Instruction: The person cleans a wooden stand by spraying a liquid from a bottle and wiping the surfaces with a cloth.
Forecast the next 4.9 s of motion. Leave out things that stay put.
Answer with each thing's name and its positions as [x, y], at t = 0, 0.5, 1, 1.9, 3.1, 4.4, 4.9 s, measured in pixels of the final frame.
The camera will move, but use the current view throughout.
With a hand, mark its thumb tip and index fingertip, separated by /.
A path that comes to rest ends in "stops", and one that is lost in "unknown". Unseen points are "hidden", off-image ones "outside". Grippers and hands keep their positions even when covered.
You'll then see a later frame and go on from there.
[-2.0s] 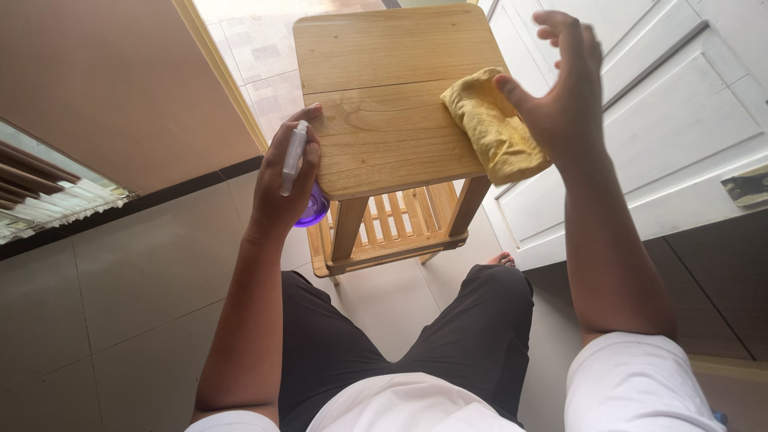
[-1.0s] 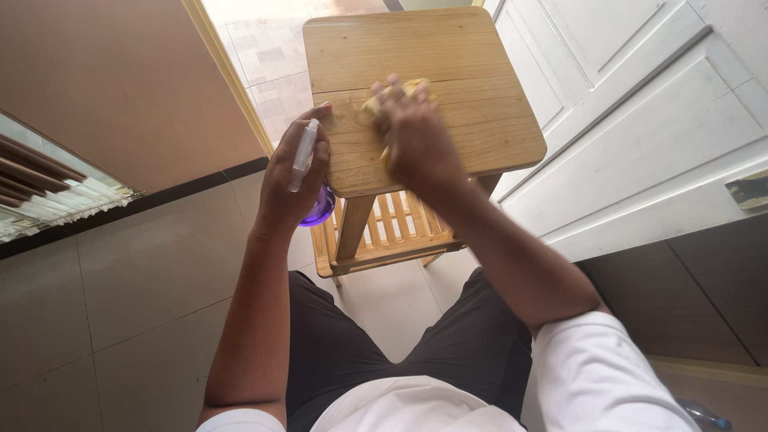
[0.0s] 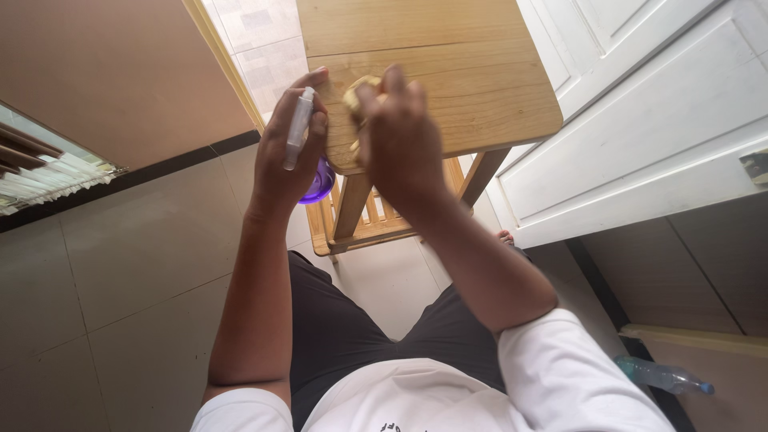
yellow cloth: [362, 98] [571, 122] [395, 190] [386, 179] [497, 151] [446, 212] [377, 255]
wooden stand: [420, 102] [419, 107] [430, 121] [436, 131] [433, 128] [433, 132] [432, 135]
right hand: [362, 119]/[364, 98] [572, 98]/[588, 83] [390, 200]/[406, 180] [376, 182]/[398, 159] [494, 157]/[506, 132] [461, 212]/[469, 213] [388, 236]/[388, 236]

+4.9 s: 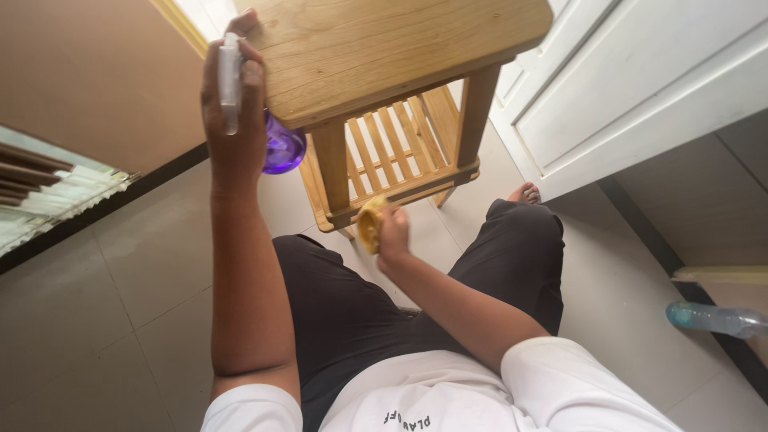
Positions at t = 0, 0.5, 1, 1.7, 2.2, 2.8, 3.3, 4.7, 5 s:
yellow cloth: [371, 224] [429, 111] [392, 159] [273, 92] [462, 20] [306, 65] [291, 116] [338, 149] [531, 90]
purple spray bottle: [264, 124] [257, 121] [251, 122] [235, 111] [250, 124] [248, 126] [238, 125] [261, 124] [259, 124]
wooden stand: [394, 74] [385, 59] [386, 54] [391, 52] [376, 54] [382, 45] [378, 49] [396, 53] [393, 58]
left hand: [251, 64]/[257, 50] [246, 61]/[246, 43] [244, 60]/[248, 47] [244, 62]/[241, 53] [240, 62]/[250, 59] [238, 65]/[245, 71] [236, 64]/[246, 53] [250, 66]/[256, 67] [249, 63]/[251, 53]
right hand: [380, 204]/[382, 204] [452, 88]/[471, 76] [390, 177]/[405, 142] [267, 144]/[267, 105] outside [285, 97]/[289, 78] [267, 160]/[269, 132] [326, 190]/[319, 169] [515, 101]/[534, 92]

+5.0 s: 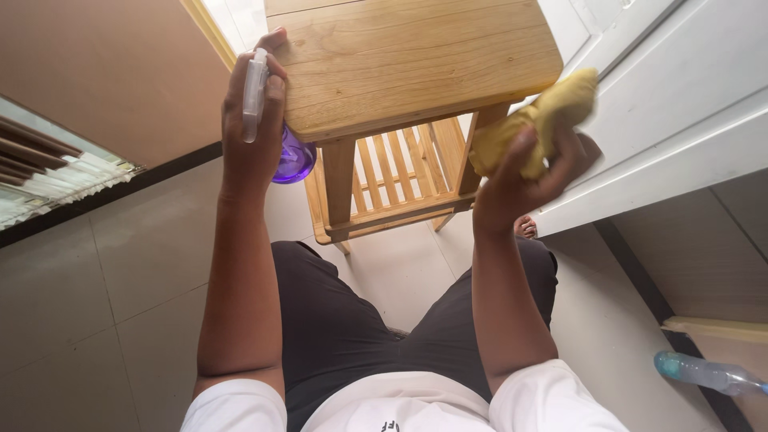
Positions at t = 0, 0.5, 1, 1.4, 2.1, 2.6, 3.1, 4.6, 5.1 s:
yellow cloth: [534, 122] [449, 203] [346, 157] [346, 193] [505, 192] [361, 233] [403, 204] [451, 166] [460, 155]
purple spray bottle: [278, 134] [277, 135] [272, 138] [277, 134] [283, 134] [279, 139] [272, 136] [263, 4] hidden
wooden stand: [408, 84] [404, 89] [399, 90] [403, 90] [409, 104] [409, 102] [408, 86] [437, 62] [423, 50]
left hand: [275, 78]/[278, 69] [272, 80]/[277, 77] [271, 81]/[275, 73] [275, 80]/[267, 52] [279, 78]/[284, 78] [273, 84]/[281, 79] [269, 83]/[274, 73] outside unknown
right hand: [518, 132]/[537, 125] [444, 196]/[453, 193] [332, 159]/[345, 146] [328, 213]/[326, 202] [527, 189]/[534, 188] [375, 223]/[386, 221] [410, 197]/[419, 147] [483, 106]/[456, 98] [488, 88]/[456, 81]

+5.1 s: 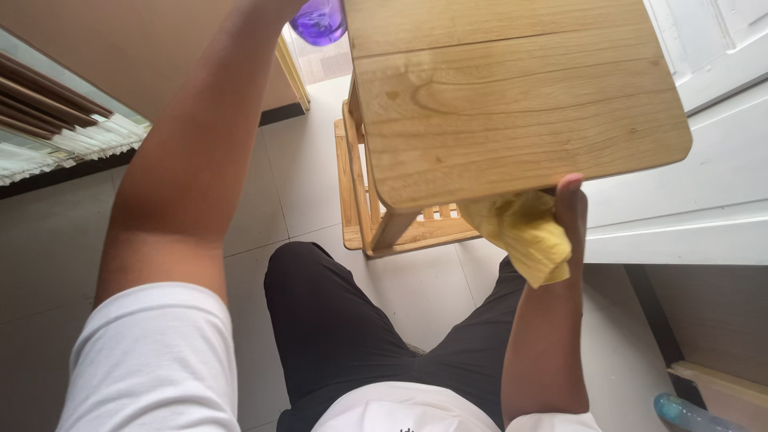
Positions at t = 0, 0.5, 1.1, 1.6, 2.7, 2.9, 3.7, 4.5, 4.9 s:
yellow cloth: [523, 233] [656, 189] [647, 95] [626, 92] [579, 215] [468, 211] [562, 182] [560, 167] [557, 174]
purple spray bottle: hidden hidden [293, 241] [301, 247] [288, 232] [289, 227] [284, 226] [229, 179] [306, 184]
wooden stand: [504, 108] [472, 124] [451, 144] [450, 141] [449, 174] [448, 169] [414, 174] [423, 174] [423, 174]
right hand: [580, 180]/[530, 141] [687, 92]/[627, 76] [573, 33]/[553, 44] [555, 43]/[539, 60] [601, 243]/[628, 223] [468, 222]/[502, 211] [620, 185]/[623, 173] [565, 173]/[561, 172] [562, 177]/[560, 173]

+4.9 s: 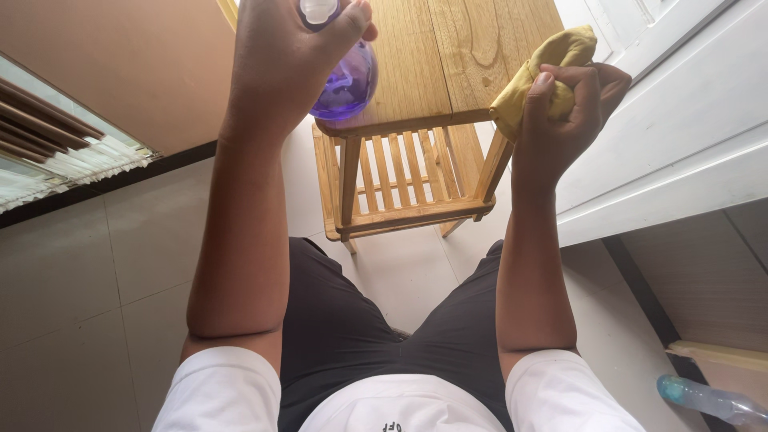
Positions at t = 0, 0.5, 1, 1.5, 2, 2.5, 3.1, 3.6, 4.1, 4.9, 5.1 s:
yellow cloth: [540, 79] [545, 73] [546, 70] [552, 76] [514, 130] [438, 139] [557, 148] [513, 124] [500, 180] [512, 165] [521, 182]
purple spray bottle: [338, 66] [300, 84] [276, 168] [300, 133] [306, 128] [303, 130] [299, 128] [310, 133] stops
wooden stand: [432, 82] [432, 82] [432, 82] [426, 83] [434, 84] [433, 85] [436, 86] [454, 94] stops
left hand: [358, 12]/[363, 1] [309, 27]/[308, 31] [282, 136]/[275, 162] [331, 103]/[312, 125] [337, 101]/[311, 122] [334, 101]/[310, 121] [328, 100]/[308, 116] [330, 98]/[307, 112] [333, 96]/[311, 104] stops
right hand: [544, 81]/[542, 80] [546, 79]/[545, 78] [547, 78]/[545, 74] [571, 87]/[586, 74] [543, 125]/[572, 107] [415, 138]/[452, 121] [588, 161]/[588, 144] [508, 124]/[550, 101] [502, 184]/[519, 169] [503, 177]/[527, 140] [519, 180]/[531, 157]

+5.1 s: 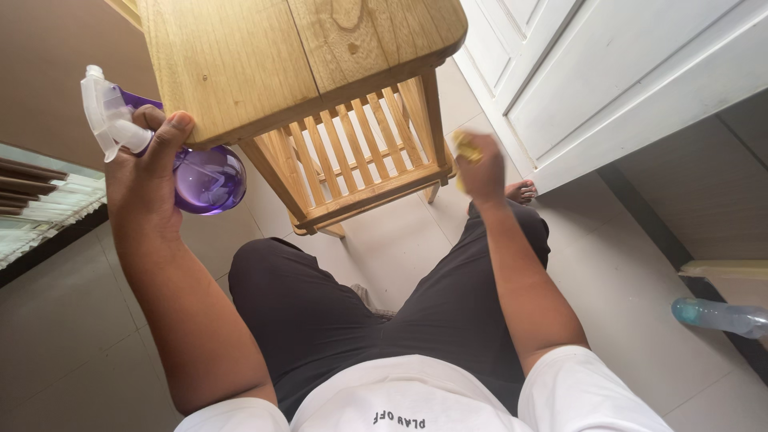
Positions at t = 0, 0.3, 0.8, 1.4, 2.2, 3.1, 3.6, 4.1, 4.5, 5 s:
yellow cloth: [464, 152] [454, 106] [465, 148] [447, 150] [431, 152] [413, 133] [397, 135] [417, 166] [515, 85] [219, 128]
purple spray bottle: [180, 156] [180, 155] [167, 161] [165, 153] [172, 153] [151, 173] [149, 168] stops
wooden stand: [318, 84] [317, 78] [304, 83] [304, 81] [302, 83] [250, 97] [245, 87] [255, 77] [265, 68] [269, 62]
left hand: [185, 116]/[165, 127] [190, 116]/[165, 131] [177, 123]/[155, 132] [171, 122]/[155, 129] [171, 118]/[158, 123] [174, 128]/[162, 156] [173, 125]/[160, 155] [177, 128]/[159, 161] [179, 126]/[159, 157] [177, 128]/[157, 150]
right hand: [463, 151]/[469, 123] [457, 107]/[464, 44] [459, 146]/[460, 119] [443, 157]/[442, 131] [424, 146]/[448, 117] [402, 148]/[401, 128] [378, 152]/[377, 132] [412, 198]/[404, 175] [499, 95]/[551, 24] [213, 152]/[205, 91]

